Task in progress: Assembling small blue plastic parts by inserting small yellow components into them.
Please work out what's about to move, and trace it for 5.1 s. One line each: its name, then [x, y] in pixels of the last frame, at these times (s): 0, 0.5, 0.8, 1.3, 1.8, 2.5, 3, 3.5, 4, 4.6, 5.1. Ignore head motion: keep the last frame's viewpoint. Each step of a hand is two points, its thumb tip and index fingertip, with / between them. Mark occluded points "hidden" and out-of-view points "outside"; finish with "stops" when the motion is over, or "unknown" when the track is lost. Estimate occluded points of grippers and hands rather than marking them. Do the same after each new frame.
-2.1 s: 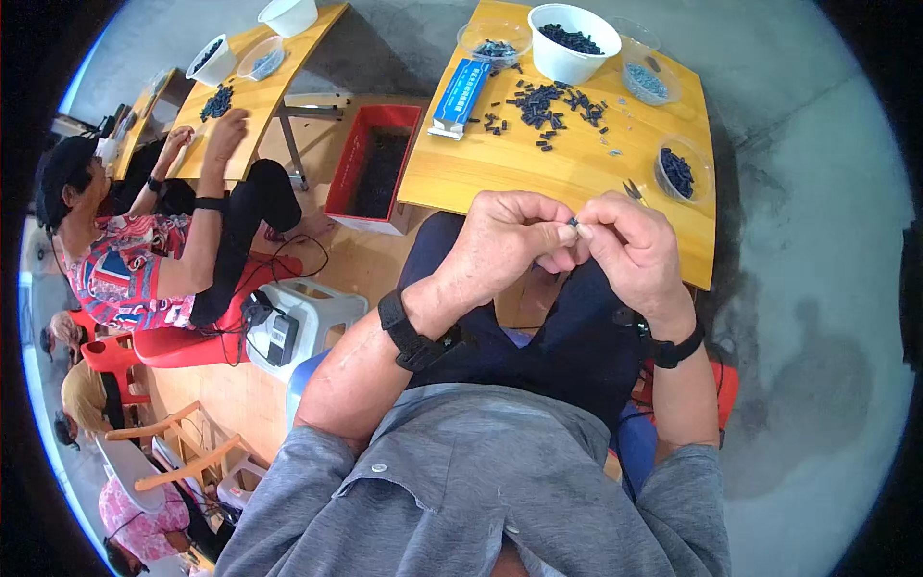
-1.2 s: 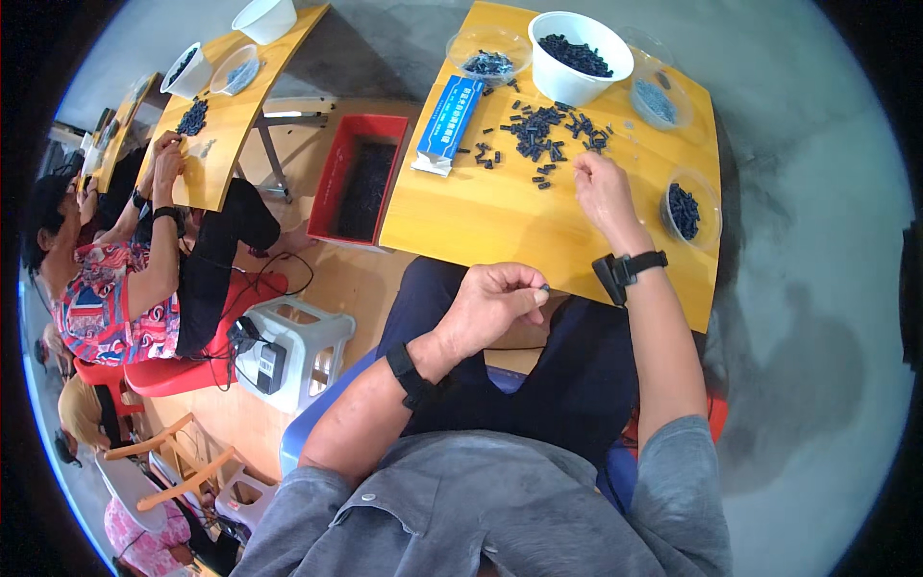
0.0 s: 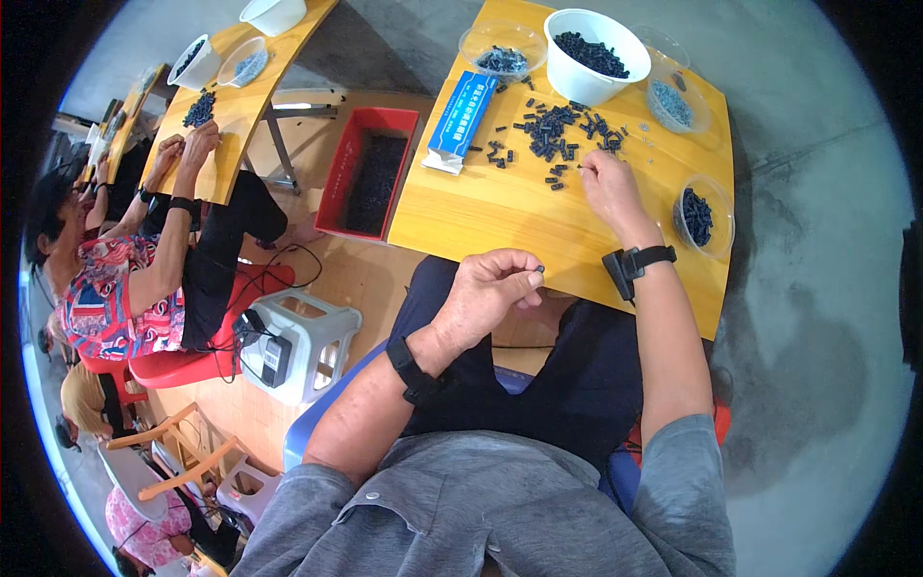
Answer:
small dark blue plastic part: [539, 268] [550, 257] [558, 274] [560, 280] [558, 273] [555, 266] [556, 267] [557, 267] [558, 276] [562, 278] [569, 296]
dark blue plastic sleeve: [581, 166] [588, 206] [580, 260] [579, 271] [572, 267] [562, 267] [561, 265] [560, 263] [560, 272] [567, 270] [574, 290]
left hand: [538, 274]/[540, 273] [543, 266]/[549, 255] [553, 285]/[559, 273] [558, 288]/[565, 282] [553, 280]/[561, 273] [549, 277]/[556, 268] [548, 271]/[554, 270] [556, 272]/[561, 274] [555, 280]/[561, 283] [561, 287]/[567, 286] [567, 300]/[577, 301]
right hand: [587, 170]/[587, 167] [595, 208]/[589, 199] [590, 264]/[582, 252] [586, 276]/[582, 260] [581, 270]/[576, 255] [576, 266]/[568, 256] [560, 263]/[555, 265] [570, 248]/[561, 257] [571, 257]/[562, 265] [581, 241]/[557, 302] [581, 257]/[570, 323]

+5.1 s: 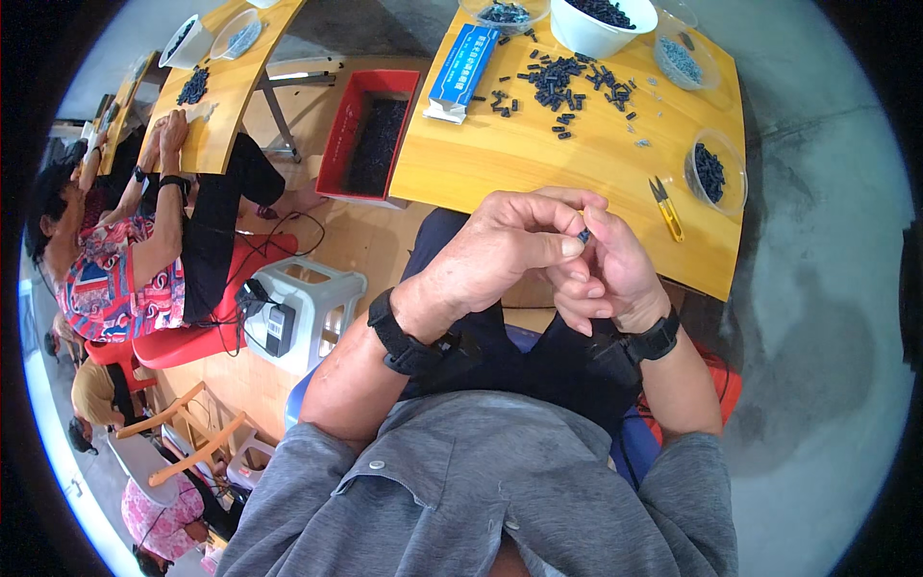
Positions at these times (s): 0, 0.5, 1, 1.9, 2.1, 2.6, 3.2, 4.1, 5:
small dark blue plastic part: hidden [631, 115] [631, 115] [631, 115] [631, 115] [605, 132] [564, 159] [535, 179] [533, 176]
left hand: [579, 242]/[590, 244] [579, 250]/[601, 240] [571, 239]/[589, 216] [531, 178]/[534, 179] [533, 179]/[534, 180] [533, 178]/[536, 178] [566, 173]/[566, 161] [533, 187]/[535, 186] [532, 184]/[534, 183]
right hand: [593, 198]/[583, 268] [577, 207]/[585, 270] [574, 208]/[541, 233] [647, 131]/[644, 125] [646, 124]/[642, 118] [634, 115]/[635, 114] [572, 158]/[568, 165] [643, 131]/[642, 131] [634, 121]/[634, 125]

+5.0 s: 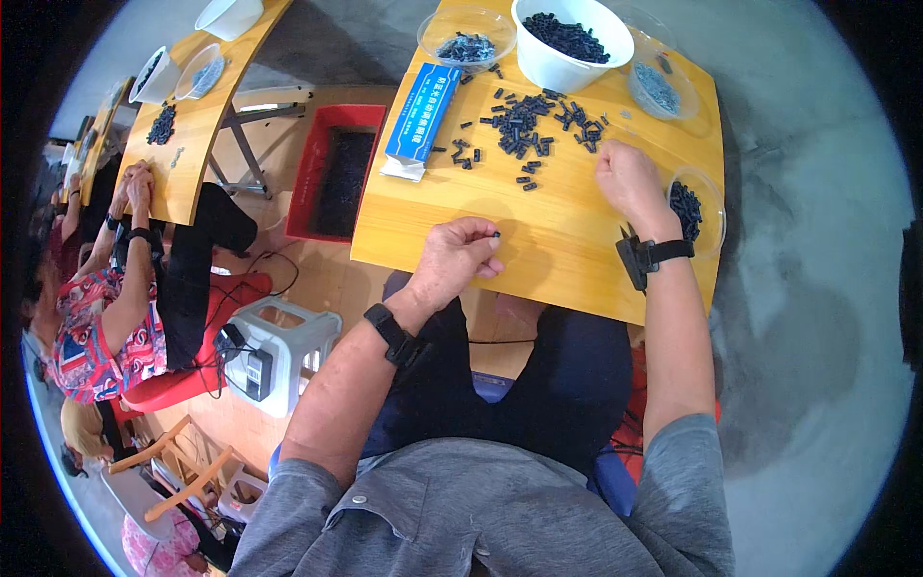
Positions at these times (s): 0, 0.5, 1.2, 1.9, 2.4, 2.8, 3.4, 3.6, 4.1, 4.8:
small dark blue plastic part: [496, 234] [499, 233] [529, 288] [531, 317] [537, 322] [541, 326] [549, 333] [549, 333] [532, 310] [514, 287]
tiny pale insert: [591, 173] [583, 175] [539, 292] [536, 325] hidden hidden hidden hidden hidden hidden
left hand: [496, 239]/[499, 236] [499, 241]/[502, 234] [522, 299]/[530, 279] [531, 327]/[537, 319] [535, 343]/[537, 333] [539, 342]/[542, 334] [542, 346]/[550, 340] [546, 349]/[551, 341] [534, 332]/[538, 331] [512, 294]/[515, 291]
right hand: [607, 161]/[607, 163] [593, 175]/[587, 176] [557, 289]/[546, 296] [550, 326]/[539, 328] [552, 338]/[544, 345] [549, 343]/[546, 348] [575, 342]/[571, 344] [571, 343]/[567, 346] [548, 335]/[544, 333] [596, 145]/[593, 146]

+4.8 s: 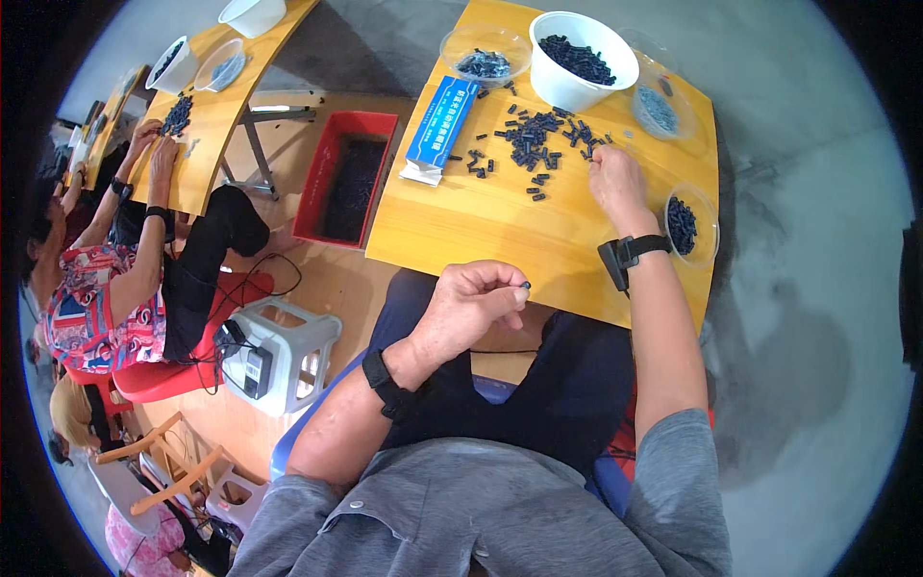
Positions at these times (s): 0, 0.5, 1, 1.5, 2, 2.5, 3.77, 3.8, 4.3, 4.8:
small dark blue plastic part: [525, 286] [522, 271] [530, 285] [540, 306] [539, 304] [536, 299] [548, 305] stops
dark blue plastic sleeve: hidden hidden [575, 228] [558, 296] [550, 298] [542, 294] [554, 299] [554, 300] hidden hidden
left hand: [522, 293]/[525, 291] [516, 277]/[521, 276] [525, 294]/[530, 287] [533, 312]/[541, 309] [535, 311]/[544, 314] [533, 304]/[540, 305] [546, 318]/[553, 313] [546, 320]/[553, 315] [540, 321]/[545, 313] [545, 320]/[555, 314]
right hand: [599, 162]/[597, 163] [598, 168]/[597, 165] [582, 226]/[573, 217] [567, 303]/[561, 286] [559, 307]/[555, 290] [551, 303]/[549, 293] [574, 300]/[558, 296] [576, 298]/[560, 296] [560, 311]/[553, 317] [560, 302]/[553, 308]

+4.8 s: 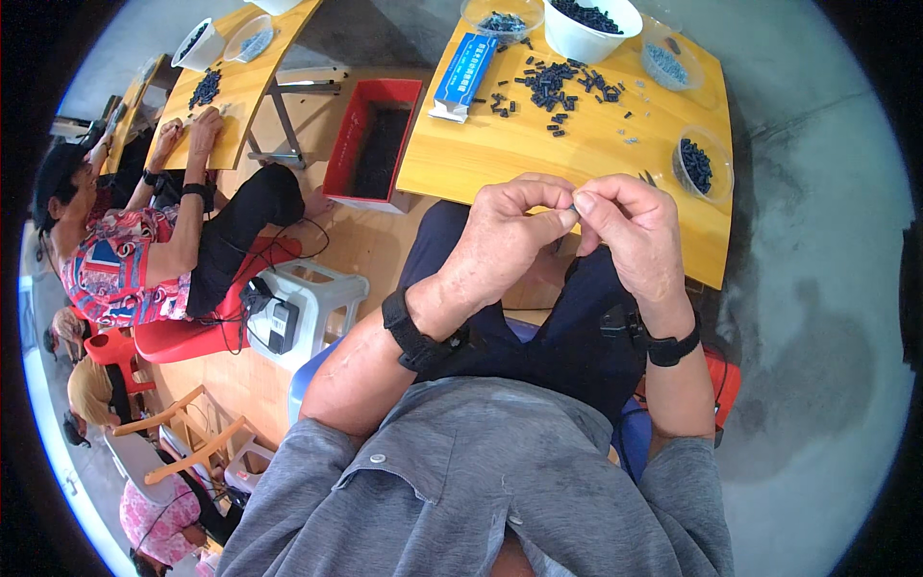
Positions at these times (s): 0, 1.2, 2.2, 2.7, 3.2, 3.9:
left hand: [570, 218]/[579, 214] [576, 224]/[588, 221] [555, 218]/[554, 208] [527, 204]/[525, 199] stops
right hand: [583, 196]/[577, 205] [589, 182]/[563, 240] [701, 146]/[706, 162] [625, 117]/[623, 115] [616, 106]/[614, 96] [608, 100]/[608, 94]

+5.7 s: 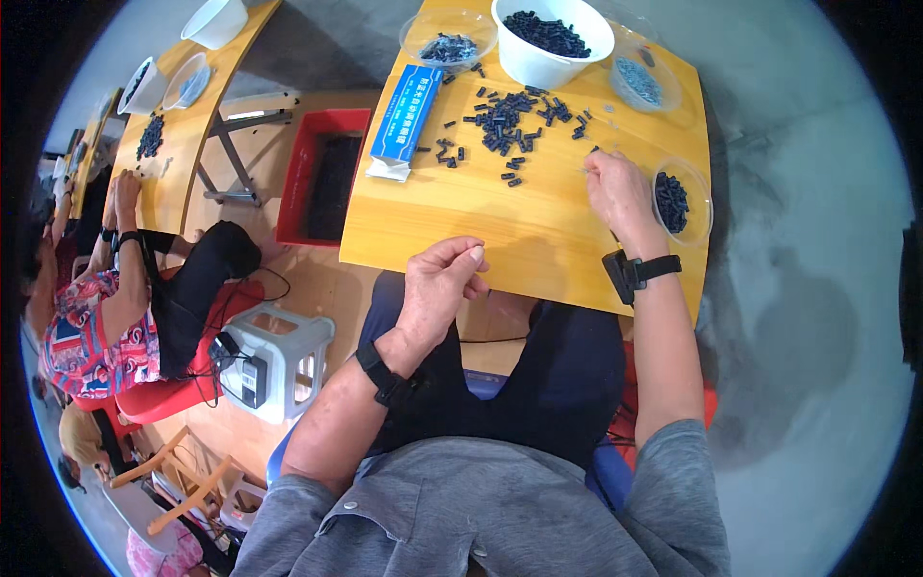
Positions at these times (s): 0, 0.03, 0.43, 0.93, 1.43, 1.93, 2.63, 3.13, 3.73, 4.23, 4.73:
small dark blue plastic part: hidden hidden hidden [491, 248] [513, 272] [523, 293] [516, 289] [536, 280] [517, 279] [505, 278] [502, 272]
tiny pale insert: hidden hidden hidden [571, 174] [542, 240] [531, 289] hidden hidden hidden hidden hidden
left hand: [476, 251]/[481, 248] [475, 252]/[481, 249] [478, 253]/[482, 253] [487, 253]/[494, 251] [510, 283]/[516, 272] [517, 307]/[527, 295] [515, 294]/[522, 290] [530, 290]/[539, 283] [524, 290]/[532, 286] [503, 285]/[507, 284] [501, 280]/[505, 276]
right hand: [596, 172]/[593, 170] [596, 172]/[593, 170] [591, 167]/[591, 165] [581, 175]/[576, 168] [560, 240]/[548, 233] [545, 286]/[532, 283] [533, 292]/[527, 287] [550, 292]/[553, 285] [538, 298]/[539, 296] [579, 188]/[576, 186] [596, 145]/[604, 149]

